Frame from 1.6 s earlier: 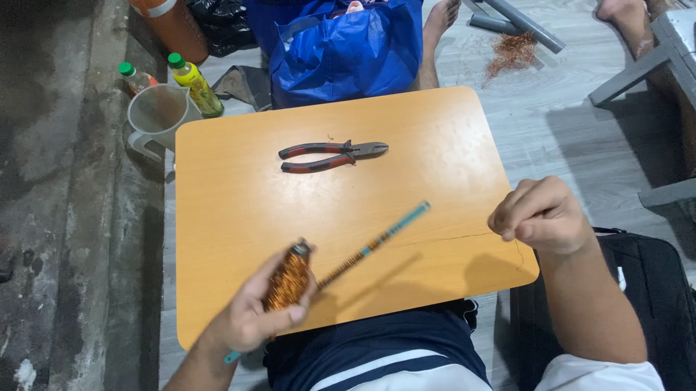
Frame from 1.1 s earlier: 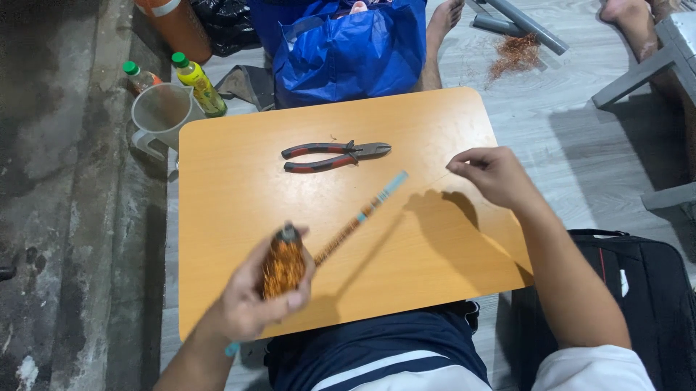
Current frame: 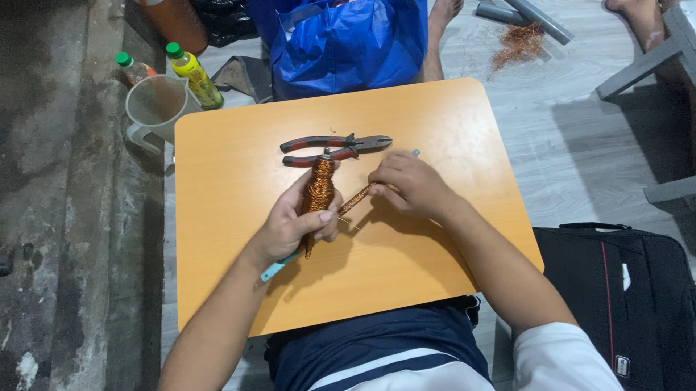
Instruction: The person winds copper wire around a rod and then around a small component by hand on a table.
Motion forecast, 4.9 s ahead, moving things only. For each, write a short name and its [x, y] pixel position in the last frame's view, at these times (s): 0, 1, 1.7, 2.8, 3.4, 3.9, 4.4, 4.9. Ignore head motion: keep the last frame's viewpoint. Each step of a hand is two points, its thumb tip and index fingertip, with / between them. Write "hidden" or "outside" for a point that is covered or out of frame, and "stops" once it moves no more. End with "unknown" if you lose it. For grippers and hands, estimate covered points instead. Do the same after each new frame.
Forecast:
spindle-shaped copper wire coil: [319, 195] [324, 191] [324, 188] [310, 185] [315, 188] [315, 189] [316, 188] [327, 183]
teal blade rod wrapped in copper wire: [345, 211] [355, 252] [358, 251] [356, 252] [361, 247] [360, 247] [362, 244] [368, 236]
left hand: [331, 217]/[339, 164] [340, 205]/[328, 155] [338, 201]/[310, 155] [320, 187]/[301, 154] [325, 196]/[306, 157] [330, 199]/[311, 160] [318, 180]/[305, 159] [372, 226]/[363, 197]
right hand: [369, 190]/[368, 184] [353, 211]/[369, 214] [356, 208]/[372, 210] [358, 209]/[370, 210] [361, 205]/[376, 209] [362, 206]/[378, 208] [362, 203]/[378, 205] [367, 216]/[378, 207]

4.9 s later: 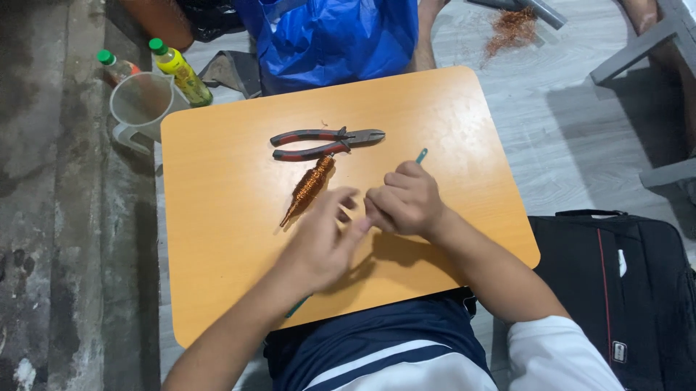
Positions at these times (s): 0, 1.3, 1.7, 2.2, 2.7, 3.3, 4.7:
teal blade rod wrapped in copper wire: [363, 230] [354, 196] [352, 174] [336, 130] [326, 156] [336, 185] [320, 167]
left hand: [367, 220]/[356, 191] [352, 183]/[368, 168] [358, 167]/[351, 155] [294, 124]/[284, 143] [291, 136]/[285, 142] [279, 145]/[276, 157] [266, 145]/[258, 151]
right hand: [361, 210]/[373, 201] [408, 215]/[404, 224] [428, 226]/[420, 227] [393, 175]/[390, 171] [403, 160]/[400, 168] [414, 144]/[406, 146] [451, 147]/[437, 154]

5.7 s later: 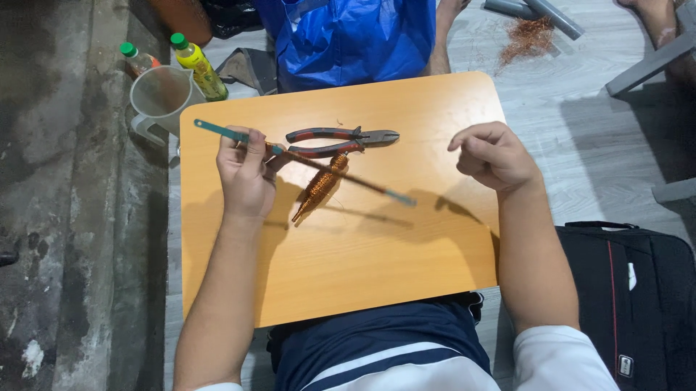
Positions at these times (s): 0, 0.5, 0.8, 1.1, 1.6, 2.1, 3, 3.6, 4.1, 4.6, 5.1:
teal blade rod wrapped in copper wire: [310, 164] [311, 190] [347, 203] [361, 199] [377, 207] [381, 205] [379, 194] [370, 167] [366, 167] [366, 157] [363, 155]
left hand: [253, 131]/[257, 139] [274, 135]/[280, 136] [303, 155]/[305, 156] [331, 164]/[328, 163] [358, 178]/[357, 174] [361, 187]/[361, 180] [350, 168]/[335, 172] [350, 172]/[336, 173] [342, 166]/[341, 161] [329, 156]/[324, 148] [326, 160]/[318, 156]
right hand: [469, 143]/[452, 150] [494, 161]/[472, 156] [449, 137]/[442, 132] [418, 158]/[409, 135] [381, 191]/[371, 193] [391, 203]/[386, 200] [397, 207]/[389, 200] [408, 173]/[406, 170] [408, 166]/[410, 165] [408, 166]/[406, 162] [420, 158]/[416, 156]

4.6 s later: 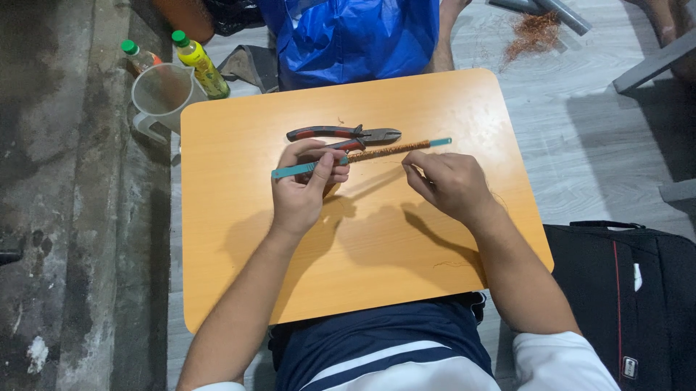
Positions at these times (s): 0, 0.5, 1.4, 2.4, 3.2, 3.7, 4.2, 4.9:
teal blade rod wrapped in copper wire: [365, 155] [363, 153] [365, 143] [368, 139] [367, 138] [357, 125] [366, 137] [360, 128]
left hand: [328, 154]/[323, 146] [325, 158]/[317, 154] [319, 152]/[321, 155] [309, 136]/[318, 132] [315, 147]/[311, 135] [297, 133]/[301, 125] [309, 139]/[307, 143] [302, 134]/[302, 132]
right hand: [408, 164]/[406, 160] [420, 155]/[416, 154] [436, 137]/[434, 140] [432, 132]/[429, 134] [437, 128]/[434, 128] [443, 125]/[440, 124] [451, 119]/[447, 118] [458, 114]/[454, 114]

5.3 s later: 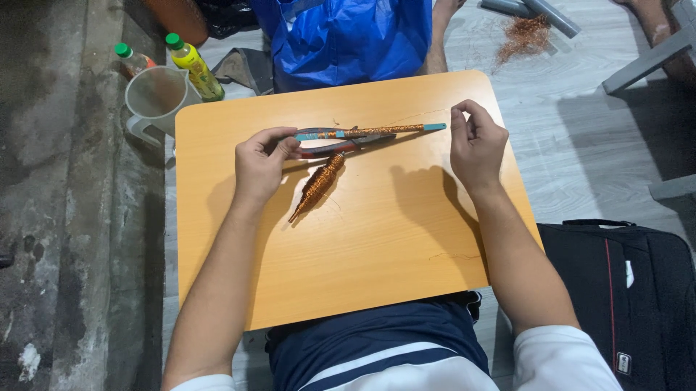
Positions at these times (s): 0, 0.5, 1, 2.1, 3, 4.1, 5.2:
left hand: [295, 136]/[293, 130] [286, 130]/[289, 123] [295, 139]/[295, 134] [278, 127]/[276, 115] [285, 131]/[288, 129] stops
right hand: [458, 111]/[453, 111] [460, 111]/[455, 112] [467, 107]/[462, 109] [469, 107]/[464, 108] [470, 108]/[465, 108] [474, 106]/[469, 107] [477, 106]/[471, 105]

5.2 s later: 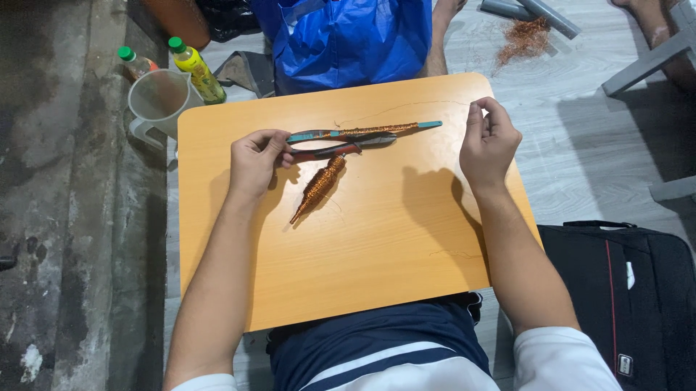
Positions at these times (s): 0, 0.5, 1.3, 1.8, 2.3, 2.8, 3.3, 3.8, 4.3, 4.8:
teal blade rod wrapped in copper wire: [352, 133] [349, 128] [344, 125] [345, 123] [342, 123] [343, 125] [335, 117] [336, 121] [334, 117] [336, 126]
left hand: [283, 131]/[287, 133] [280, 129]/[279, 133] [279, 130]/[279, 130] [285, 137]/[286, 133] [276, 125]/[277, 137] [281, 137]/[279, 129] [269, 126]/[273, 122] [266, 128]/[269, 118] [265, 124]/[269, 126] [270, 128]/[270, 127]
right hand: [477, 107]/[471, 107] [485, 106]/[477, 105] [486, 105]/[479, 103] [488, 104]/[482, 103] [487, 104]/[481, 104] [488, 103]/[481, 103] [489, 104]/[481, 103] [489, 103]/[481, 102] [496, 102]/[490, 100] [508, 101]/[501, 97]

